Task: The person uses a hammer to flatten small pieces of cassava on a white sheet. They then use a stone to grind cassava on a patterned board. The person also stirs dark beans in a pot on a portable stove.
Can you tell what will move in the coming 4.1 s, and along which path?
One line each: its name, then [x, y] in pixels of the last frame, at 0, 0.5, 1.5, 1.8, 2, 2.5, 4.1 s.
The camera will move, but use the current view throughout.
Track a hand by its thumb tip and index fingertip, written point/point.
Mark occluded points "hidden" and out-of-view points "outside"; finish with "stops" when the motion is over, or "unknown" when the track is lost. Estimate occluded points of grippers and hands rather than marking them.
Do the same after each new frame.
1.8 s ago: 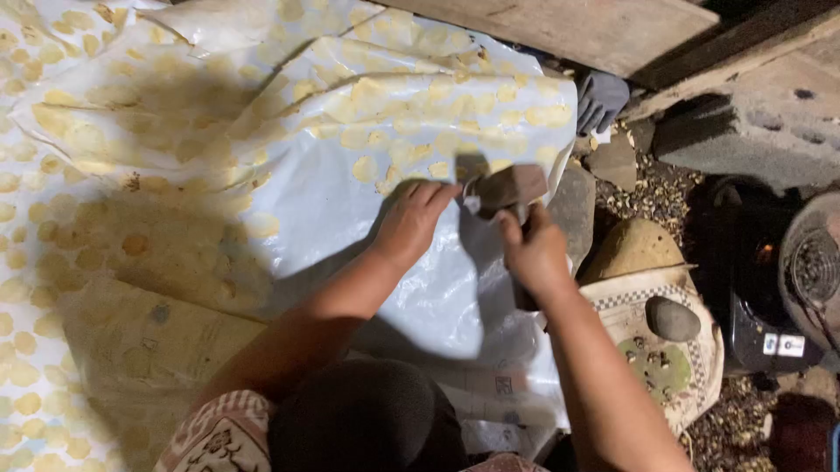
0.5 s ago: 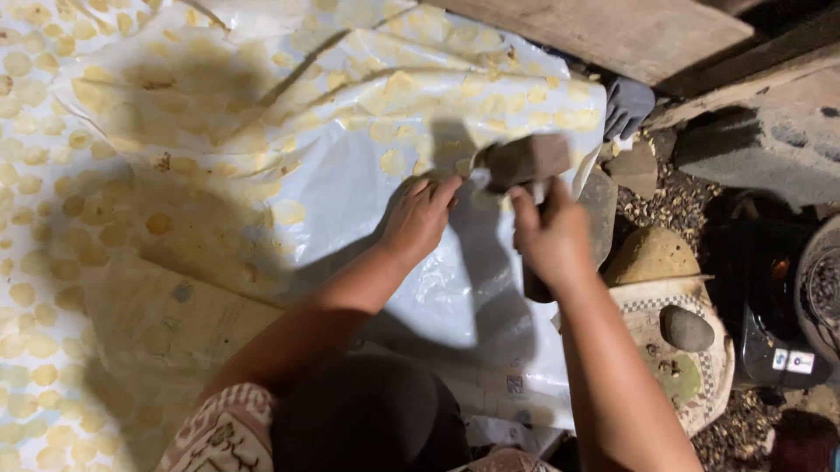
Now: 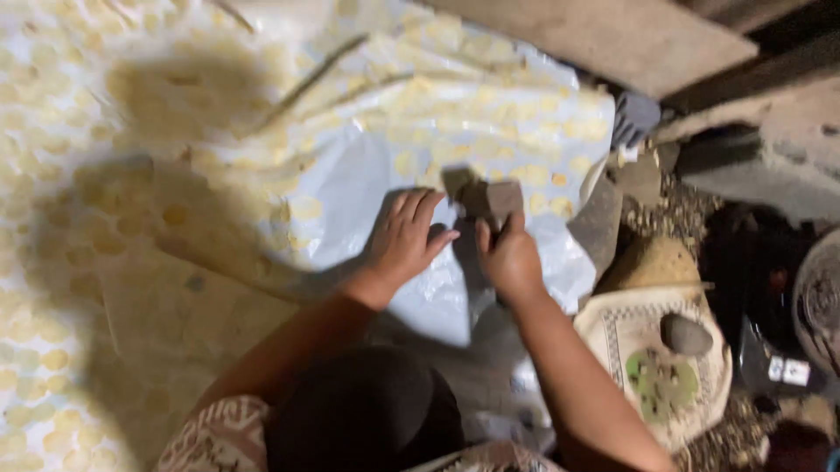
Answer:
hammer with brown handle: [496, 216] [482, 210] [494, 190] [481, 204] [571, 162] [449, 205] [429, 189]
left hand: [455, 234]/[445, 194] [418, 223]/[425, 213] [408, 218]/[412, 206] [403, 211]/[398, 207] [425, 211]/[414, 205] [379, 208]/[386, 203] [373, 204]/[381, 176]
right hand: [479, 225]/[505, 228] [466, 225]/[492, 223] [473, 205]/[504, 192] [458, 223]/[481, 224] [537, 195]/[520, 240] [439, 227]/[463, 220] [425, 217]/[448, 213]

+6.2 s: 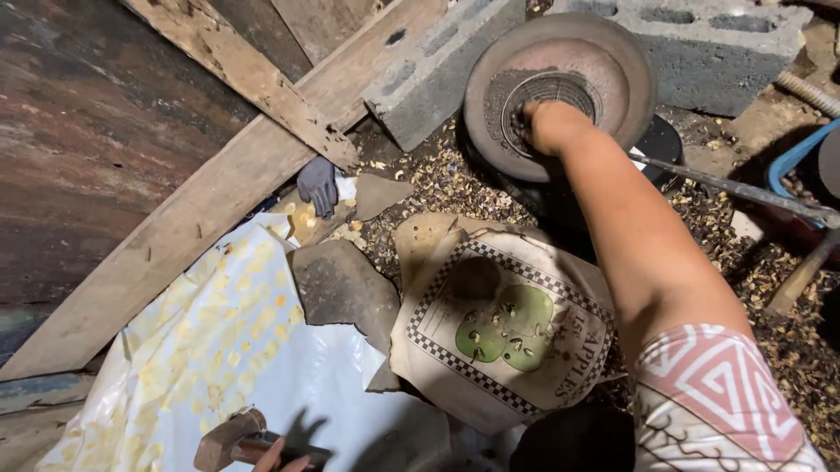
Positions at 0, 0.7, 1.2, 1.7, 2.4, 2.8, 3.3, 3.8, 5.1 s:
round grey stone: [474, 278] [474, 278] [454, 277] [491, 316] [489, 321] [493, 307] [464, 322] [475, 328] [461, 306]
left hand: [317, 465]/[312, 425] [419, 293]/[429, 295] [468, 331]/[467, 317] [470, 328]/[466, 308] [470, 332]/[465, 320] [449, 327]/[448, 315] [448, 329]/[446, 312] [458, 332]/[451, 321] [430, 336]/[426, 323]
right hand: [525, 132]/[531, 118] [455, 314]/[455, 303] [454, 300]/[443, 267] [485, 335]/[488, 298] [486, 343]/[486, 309] [488, 326]/[493, 296] [466, 343]/[461, 310] [471, 344]/[469, 310] [458, 320]/[461, 291]

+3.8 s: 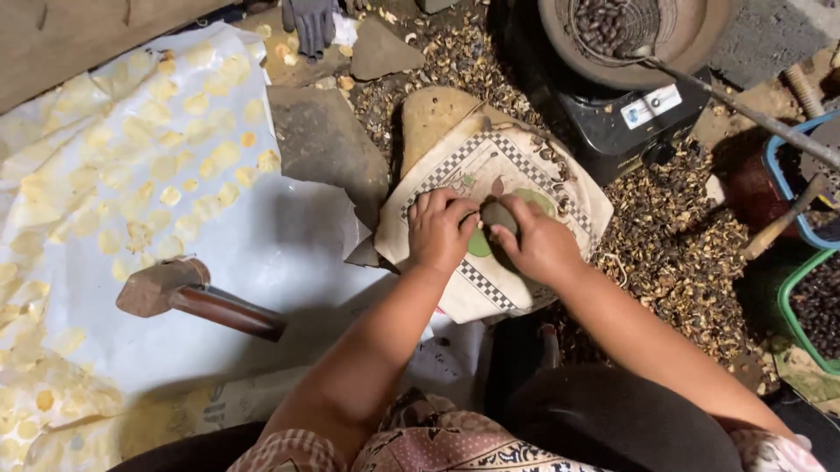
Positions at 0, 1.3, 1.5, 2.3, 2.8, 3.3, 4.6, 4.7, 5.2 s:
round grey stone: [499, 216] [488, 193] [479, 215] [483, 200] [483, 214] [469, 215] [558, 211] stops
left hand: [475, 219]/[471, 207] [451, 213]/[451, 198] [458, 219]/[455, 208] [460, 228]/[459, 223] [450, 223]/[456, 214] [447, 223]/[445, 196] [454, 260]/[450, 254] [442, 234]/[444, 239] [446, 226]/[448, 214]
right hand: [498, 228]/[502, 195] [486, 204]/[494, 175] [482, 227]/[480, 195] [478, 207]/[491, 190] [486, 231]/[490, 200] [471, 237]/[471, 204] [493, 245]/[499, 236] [490, 244]/[496, 236] [499, 228]/[501, 223]

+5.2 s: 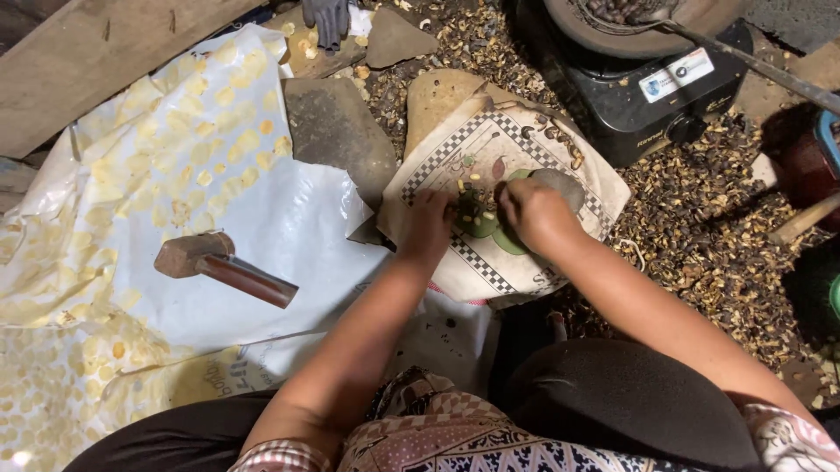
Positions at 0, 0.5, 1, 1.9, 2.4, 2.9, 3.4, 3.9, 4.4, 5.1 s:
hammer with brown handle: [220, 266] [220, 266] [220, 266] [220, 266] [220, 266] [220, 266] [220, 266] [258, 260] [258, 210] [254, 223]
handful of small kernels: [475, 203] [475, 203] [457, 218] [429, 239] [431, 239] [421, 237] outside hidden hidden hidden
left hand: [449, 212]/[452, 199] [447, 212]/[451, 208] [466, 223]/[463, 218] [425, 219]/[435, 224] [427, 214]/[442, 215] [433, 200]/[439, 205] [30, 278]/[67, 256] [260, 232]/[262, 225] [258, 225]/[258, 223] [251, 240]/[241, 235]
right hand: [503, 212]/[506, 207] [483, 188]/[483, 180] [485, 181]/[480, 172] [466, 191]/[466, 184] [469, 191]/[470, 186] [448, 215]/[447, 186] [267, 305]/[280, 273] [281, 264]/[312, 247] [294, 215]/[314, 205] [285, 227]/[310, 216]

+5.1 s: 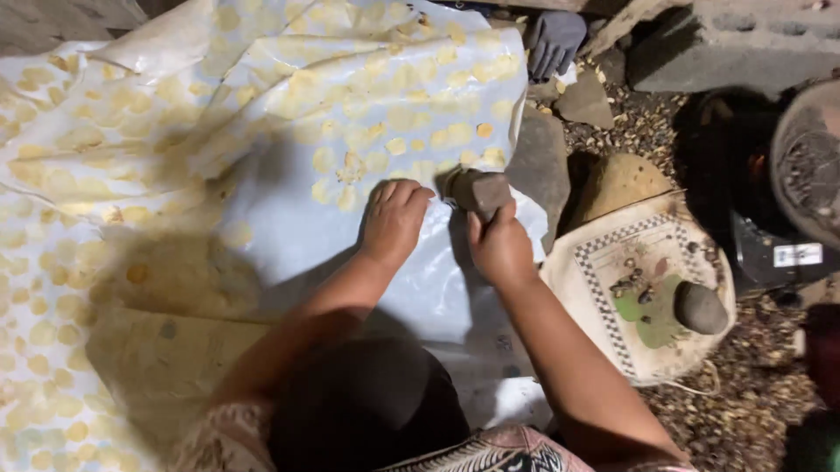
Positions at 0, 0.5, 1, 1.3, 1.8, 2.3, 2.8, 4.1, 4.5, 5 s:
hammer with brown handle: [483, 205] [484, 201] [483, 201] [475, 195] [440, 206] [445, 207] [490, 195] [414, 213] [432, 183] [387, 223]
left hand: [434, 207]/[432, 198] [423, 214]/[424, 206] [427, 206]/[418, 204] [413, 205]/[417, 189] [388, 215]/[388, 197] [400, 227]/[405, 217] [395, 214]/[390, 209] [348, 220]/[342, 215] [374, 225]/[363, 218] [337, 245]/[340, 235]
right hand: [479, 219]/[504, 222] [473, 210]/[502, 209] [473, 215]/[486, 220] [466, 210]/[489, 203] [437, 225]/[463, 219] [444, 215]/[473, 210] [462, 221]/[468, 228] [415, 236]/[443, 227] [434, 222]/[434, 218] [395, 244]/[423, 223]

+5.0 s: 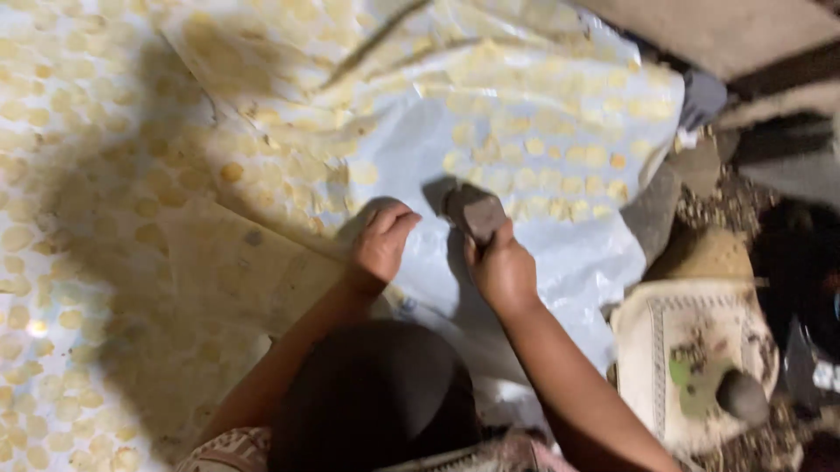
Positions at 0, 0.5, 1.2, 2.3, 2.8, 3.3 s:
hammer with brown handle: [480, 223] [664, 202] [480, 189] [585, 194] [629, 208] [629, 208]
white plastic sheet with flattened chips: [486, 157] [486, 157] [486, 157] [475, 199] [516, 148] [516, 148]
left hand: [420, 227]/[426, 218] [441, 199]/[435, 160] [404, 190]/[411, 160] [425, 172]/[413, 117] [431, 185]/[445, 134] [372, 195]/[405, 191]
right hand: [472, 244]/[505, 232] [571, 252]/[555, 231] [468, 211]/[497, 202] [553, 214]/[586, 216] outside outside/[823, 440]

